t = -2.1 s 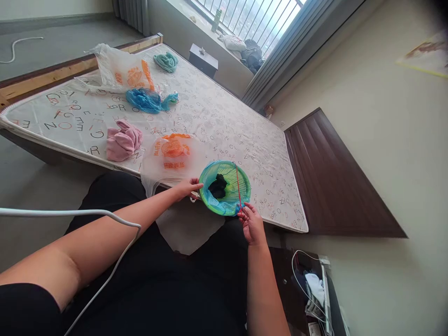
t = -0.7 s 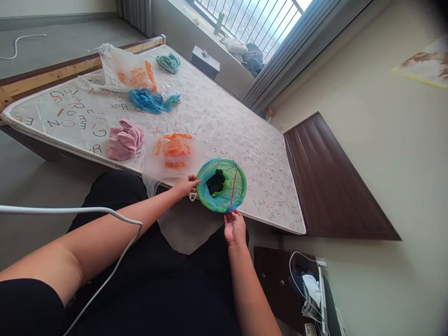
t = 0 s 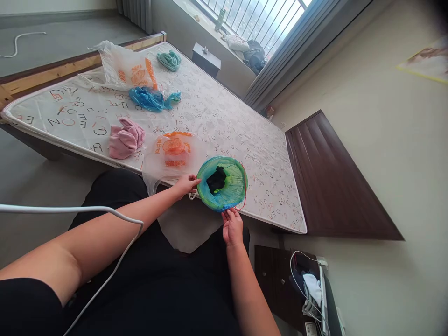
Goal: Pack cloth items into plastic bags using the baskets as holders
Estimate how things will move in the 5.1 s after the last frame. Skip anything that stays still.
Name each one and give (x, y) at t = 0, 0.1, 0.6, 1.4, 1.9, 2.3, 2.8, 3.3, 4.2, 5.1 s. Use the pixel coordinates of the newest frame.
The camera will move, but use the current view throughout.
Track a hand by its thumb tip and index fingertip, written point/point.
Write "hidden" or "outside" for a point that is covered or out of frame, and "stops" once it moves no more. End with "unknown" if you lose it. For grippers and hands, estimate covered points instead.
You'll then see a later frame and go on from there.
lime green plastic basket: (221, 185) (221, 185) (222, 183) (225, 191) (223, 195) (223, 199) (227, 190) (223, 178) (237, 157) (237, 157)
blue bag with red drawstring and black cloth inside: (222, 184) (222, 184) (223, 182) (225, 191) (223, 194) (221, 193) (226, 187) (221, 175) (230, 162) (225, 156)
left hand: (205, 180)/(198, 181) (206, 181)/(198, 182) (207, 184)/(200, 186) (209, 191)/(206, 190) (203, 201)/(201, 197) (199, 173)/(197, 174) (210, 190)/(219, 186) (207, 189)/(211, 183) (211, 132)/(220, 143) (193, 112)/(198, 115)
right hand: (228, 209)/(231, 208) (230, 208)/(233, 208) (229, 205)/(233, 204) (246, 187)/(254, 183) (244, 197)/(245, 196) (245, 200)/(245, 194) (245, 195)/(244, 193) (240, 181)/(239, 180) (261, 153)/(258, 155) (242, 160)/(241, 164)

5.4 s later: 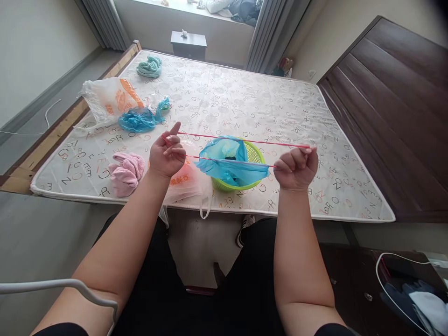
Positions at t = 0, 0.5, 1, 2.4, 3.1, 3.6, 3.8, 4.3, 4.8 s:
blue bag with red drawstring and black cloth inside: (230, 162) (229, 159) (230, 170) (225, 172) (224, 169) (225, 169) (225, 169) (225, 173) (225, 173)
left hand: (167, 132)/(174, 122) (162, 127)/(172, 123) (212, 148)/(216, 146) (225, 159)/(224, 161) (218, 161)/(219, 164) (214, 163)/(216, 165) (216, 164)/(216, 167) (222, 160)/(222, 164) (224, 167)/(225, 169)
right hand: (314, 143)/(298, 152) (297, 143)/(302, 135) (256, 143)/(255, 127) (231, 156)/(231, 159) (221, 175)/(220, 177) (221, 177)/(221, 179) (224, 170)/(223, 173) (230, 154)/(224, 160) (223, 162)/(223, 165)

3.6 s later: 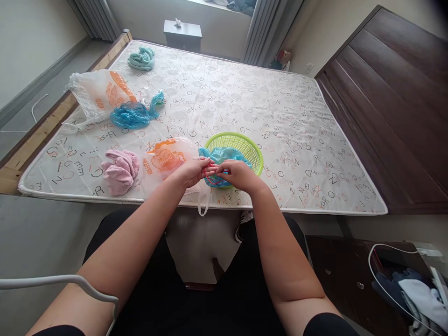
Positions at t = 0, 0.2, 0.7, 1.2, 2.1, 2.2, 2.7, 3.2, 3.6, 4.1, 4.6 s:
blue bag with red drawstring and black cloth inside: (222, 165) (222, 165) (222, 170) (222, 169) (222, 168) (222, 168) (222, 167) (222, 168) (229, 164) (229, 159) (225, 162)
left hand: (211, 159)/(212, 162) (213, 160)/(213, 164) (219, 157)/(219, 160) (221, 164)/(222, 166) (220, 165)/(225, 165) (220, 165)/(225, 165) (221, 165)/(225, 167) (221, 168)/(227, 168) (213, 158)/(219, 158) (193, 138)/(198, 144) (179, 129)/(188, 140)
right hand: (218, 174)/(218, 176) (221, 167)/(220, 170) (227, 150)/(221, 156) (220, 159)/(220, 162) (223, 155)/(223, 158) (223, 156)/(222, 159) (222, 156)/(223, 160) (222, 157)/(222, 161) (266, 140)/(266, 145) (294, 140)/(288, 146) (274, 139)/(273, 141)

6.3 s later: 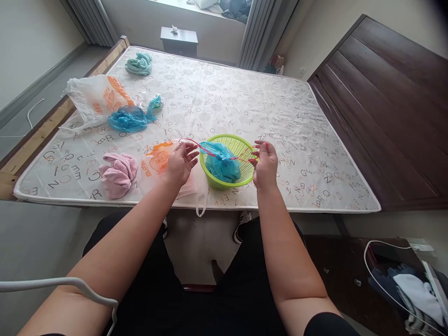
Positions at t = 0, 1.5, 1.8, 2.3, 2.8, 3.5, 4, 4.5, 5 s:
blue bag with red drawstring and black cloth inside: (222, 163) (222, 164) (222, 164) (218, 163) (225, 156) (108, 88) (101, 131) (97, 160) (97, 160)
left hand: (184, 139)/(190, 146) (209, 161)/(204, 159) (214, 172)/(213, 169) (210, 168)/(209, 164) (218, 173)/(203, 150) (21, 103)/(7, 96) unknown
right hand: (266, 141)/(257, 144) (258, 139)/(247, 149) (258, 140)/(247, 149) (222, 165)/(223, 155) (242, 152)/(239, 146) (202, 187)/(193, 179) (203, 188)/(198, 185) (203, 189)/(199, 187) (227, 171)/(224, 168)

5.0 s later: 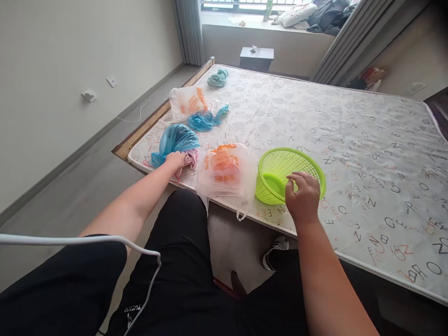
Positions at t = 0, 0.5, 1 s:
pink cloth: (190, 160) (234, 168) (293, 180)
right hand: (289, 183)/(285, 178) (305, 190)/(317, 178) (294, 185)/(308, 176)

